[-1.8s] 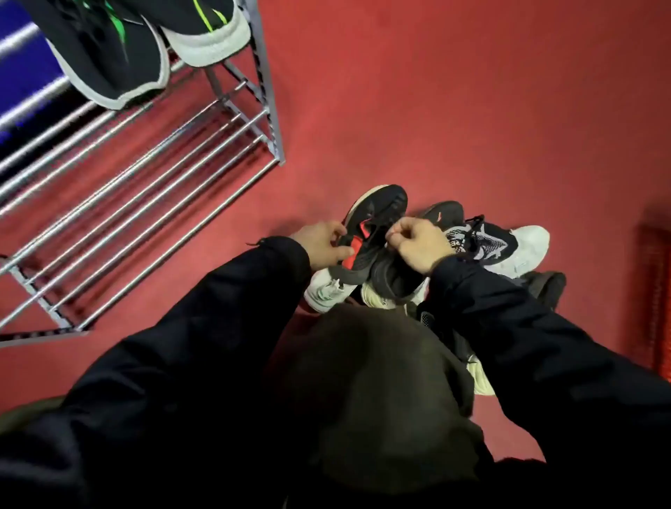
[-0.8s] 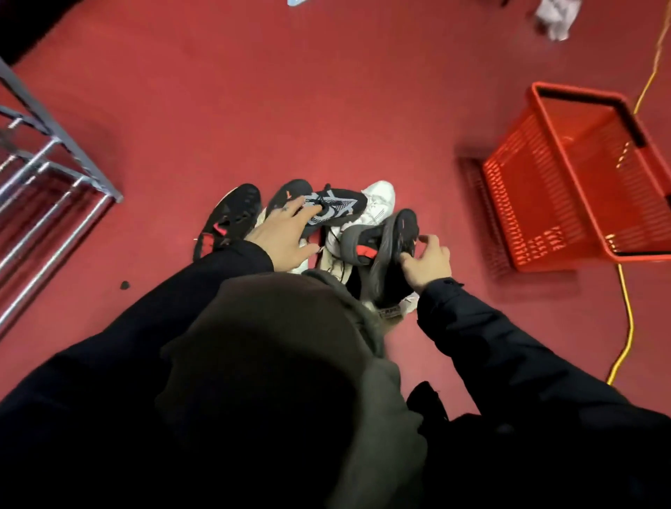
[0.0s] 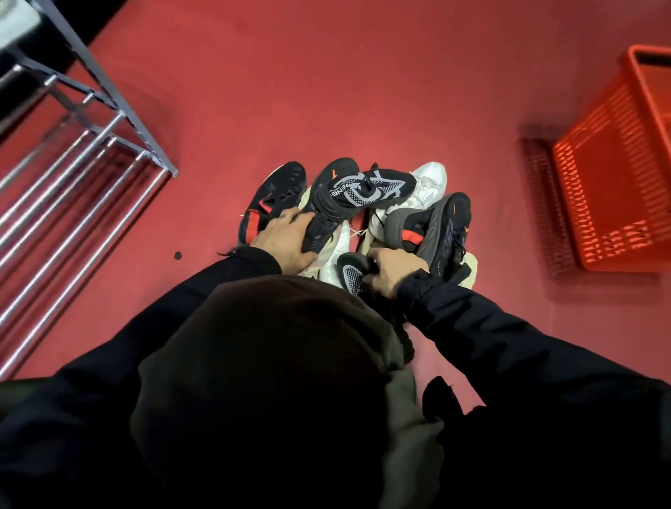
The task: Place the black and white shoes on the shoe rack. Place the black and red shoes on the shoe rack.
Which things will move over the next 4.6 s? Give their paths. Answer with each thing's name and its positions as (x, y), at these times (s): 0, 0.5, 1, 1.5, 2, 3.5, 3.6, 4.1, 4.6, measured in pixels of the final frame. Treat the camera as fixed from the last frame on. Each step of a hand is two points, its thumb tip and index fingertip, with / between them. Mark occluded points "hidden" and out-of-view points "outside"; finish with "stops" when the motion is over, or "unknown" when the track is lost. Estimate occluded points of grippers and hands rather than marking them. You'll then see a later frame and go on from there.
black and white patterned shoe: (362, 278) (332, 174) (228, 135) outside outside outside outside stops
black and white patterned shoe: (367, 191) (364, 181) (362, 171) outside outside outside outside hidden hidden
left hand: (317, 257)/(309, 215) (323, 207)/(315, 192) (233, 165)/(218, 155) outside unknown
right hand: (364, 277)/(369, 259) (399, 136)/(379, 163) (356, 187)/(357, 197) (177, 72)/(149, 64) outside outside outside (225, 160)/(222, 172) (309, 217)/(325, 241)

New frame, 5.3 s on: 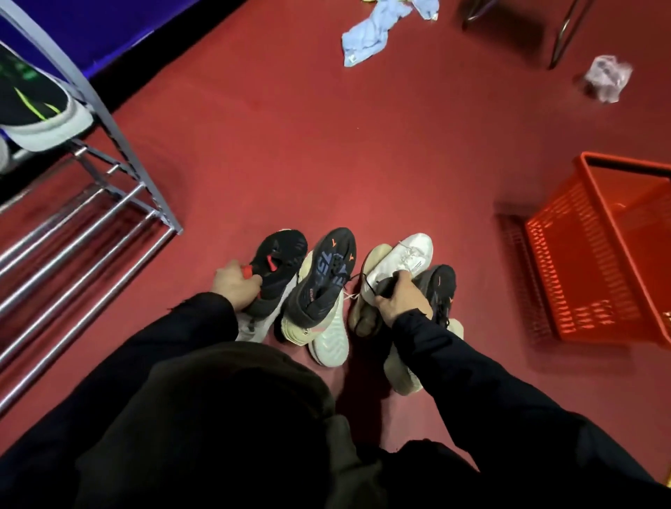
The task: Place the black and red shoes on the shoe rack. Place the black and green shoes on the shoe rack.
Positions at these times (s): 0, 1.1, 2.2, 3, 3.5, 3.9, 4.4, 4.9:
black and red shoe: (275, 268) outside outside outside stops
black and red shoe: (404, 285) outside outside outside stops
left hand: (256, 278)/(246, 275) outside outside outside (153, 264)/(159, 259) (255, 308)/(254, 299) outside/(21, 162) outside
right hand: (377, 294)/(400, 278) outside outside outside (213, 230)/(212, 238) (304, 281)/(304, 291) (30, 93)/(75, 114) (38, 111)/(72, 110)

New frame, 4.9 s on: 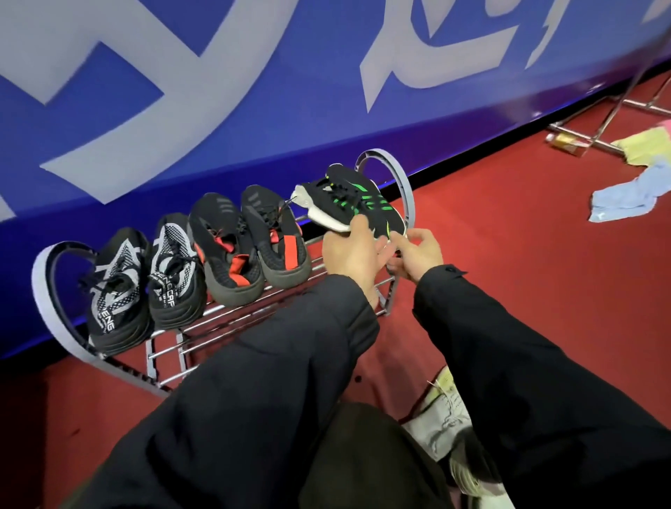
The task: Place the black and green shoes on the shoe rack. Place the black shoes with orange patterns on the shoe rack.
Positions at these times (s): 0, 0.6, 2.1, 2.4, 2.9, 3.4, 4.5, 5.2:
black and green shoe: (330, 208) (293, 174) (299, 203) (315, 204) (329, 207) (318, 206) hidden hidden
black shoe with orange marks: hidden hidden hidden hidden hidden hidden (523, 435) (591, 449)
left hand: (362, 224)/(367, 225) (197, 142)/(217, 149) (347, 232)/(346, 231) (360, 236)/(353, 231) (346, 240)/(346, 244) (353, 245)/(353, 254) (503, 452)/(482, 439) (544, 449)/(530, 434)
right hand: (390, 234)/(401, 235) (360, 172)/(368, 181) (344, 238)/(353, 246) (352, 244)/(365, 253) (334, 246)/(355, 250) (350, 253)/(344, 263) (512, 453)/(523, 471) outside

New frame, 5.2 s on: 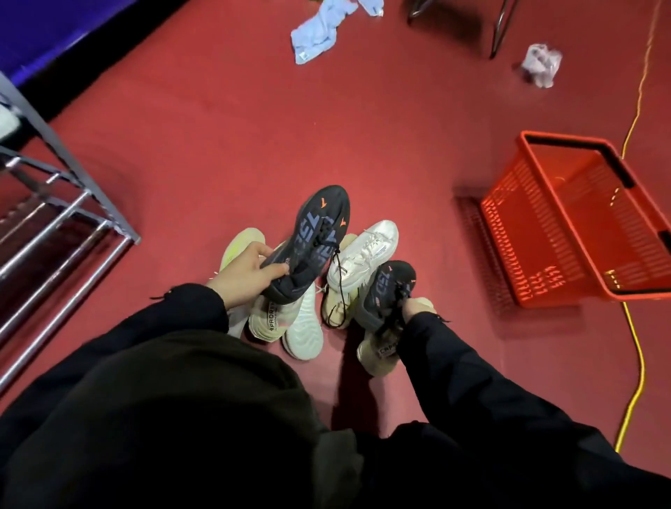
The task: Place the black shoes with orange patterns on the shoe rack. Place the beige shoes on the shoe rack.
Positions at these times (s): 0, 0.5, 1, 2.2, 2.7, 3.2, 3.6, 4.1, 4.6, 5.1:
black shoe with orange marks: (309, 241) (184, 230) outside outside outside outside stops
black shoe with orange marks: (385, 295) (291, 243) outside outside outside outside outside outside stops
beige shoe: (273, 313) (273, 313) (273, 313) (273, 313) (273, 313) (273, 313) (273, 313) (273, 313) (273, 313) (258, 265)
left hand: (289, 265)/(279, 261) (152, 269)/(146, 278) outside outside outside outside outside (150, 279)/(152, 275) (233, 315)/(222, 302) (250, 276)/(247, 272)
right hand: (395, 302)/(395, 305) (319, 258)/(316, 252) outside outside outside outside outside (188, 254)/(182, 262) (293, 273)/(306, 271) (272, 287)/(269, 285)

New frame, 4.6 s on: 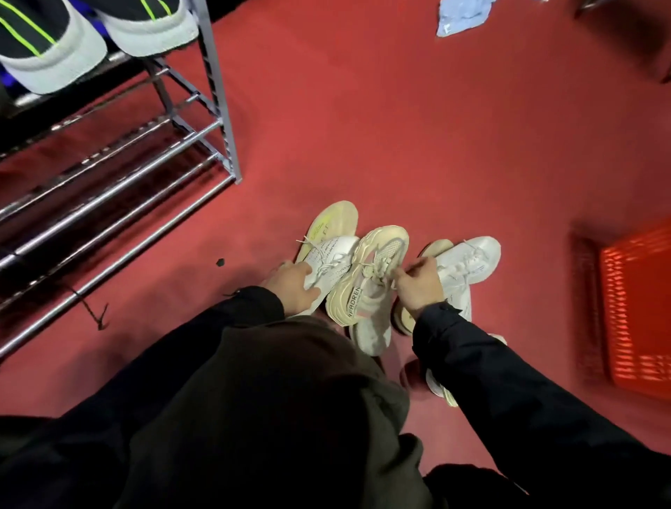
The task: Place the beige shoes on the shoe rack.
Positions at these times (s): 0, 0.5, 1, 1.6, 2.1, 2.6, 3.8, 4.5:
beige shoe: (367, 275) (370, 251) (290, 195) (394, 281) (292, 218) (5, 238) (16, 212) hidden
beige shoe: (446, 386) (446, 386) (446, 386) (479, 370) (412, 263) (149, 221) (55, 181) (68, 179)
left hand: (318, 289)/(306, 270) (357, 259)/(348, 251) (280, 212)/(279, 213) (381, 278)/(377, 272) (271, 222)/(279, 229) outside/(9, 259) (34, 228)/outside (62, 220)/(18, 183)
right hand: (390, 267)/(403, 269) (370, 276)/(365, 272) (385, 286)/(381, 294) (474, 366)/(466, 373) (414, 264)/(408, 266) (169, 222)/(174, 223) (85, 171)/(64, 158) (95, 159)/(99, 152)

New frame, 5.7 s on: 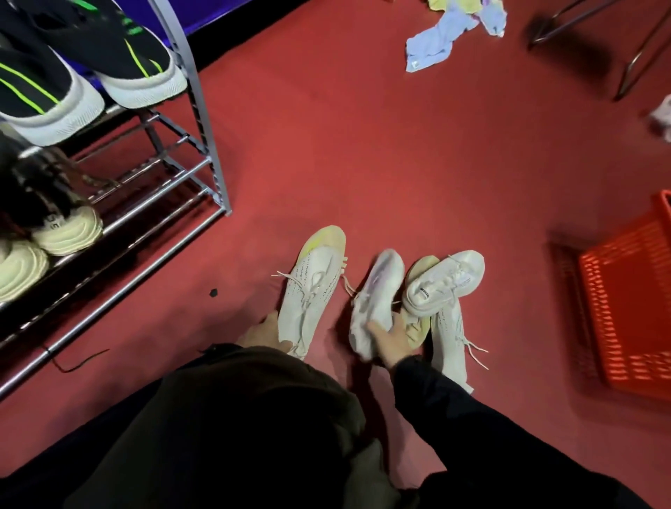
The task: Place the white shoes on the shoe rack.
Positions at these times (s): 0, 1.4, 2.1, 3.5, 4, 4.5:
white shoe with green heel stripes: (308, 299) (153, 263) (255, 256) (314, 258) (185, 228) (127, 186)
white shoe with green heel stripes: (449, 344) (449, 344) (449, 344) (428, 327) (309, 242) (175, 164)
white shoe with black logo: (375, 302) (260, 244) (325, 302) (333, 317) stops
left hand: (290, 345)/(277, 318) (120, 284)/(148, 298) (239, 270)/(241, 283) (291, 271)/(289, 285) (176, 264)/(180, 264) (100, 186)/(114, 203)
right hand: (362, 320)/(373, 315) (290, 250)/(266, 259) (338, 316)/(337, 314) (421, 332)/(412, 335) (347, 257)/(346, 252) (237, 182)/(226, 179)

